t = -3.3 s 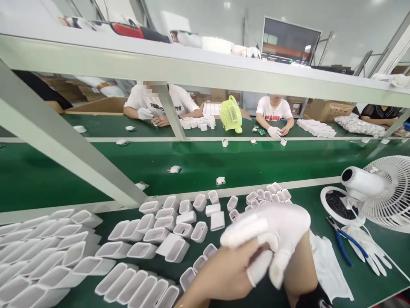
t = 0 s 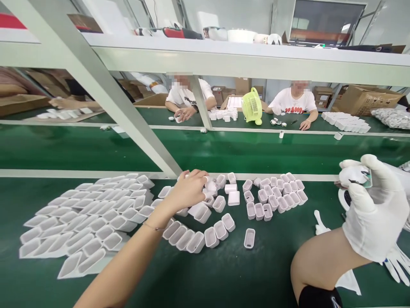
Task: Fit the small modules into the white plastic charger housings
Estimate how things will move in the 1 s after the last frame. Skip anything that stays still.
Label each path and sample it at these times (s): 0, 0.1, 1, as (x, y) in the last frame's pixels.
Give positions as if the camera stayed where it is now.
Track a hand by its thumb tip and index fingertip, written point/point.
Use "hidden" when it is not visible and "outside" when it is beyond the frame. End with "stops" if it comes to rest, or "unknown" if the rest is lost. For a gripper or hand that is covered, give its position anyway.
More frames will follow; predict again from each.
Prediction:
small white charger module: (354, 177) (356, 182) (348, 184)
small white charger module: (210, 187) (207, 195) (240, 191)
left hand: (198, 193)/(209, 190) (193, 198)/(205, 194) (238, 193)/(243, 195)
right hand: (344, 180)/(371, 161) (345, 185)/(371, 163) (325, 183)/(343, 157)

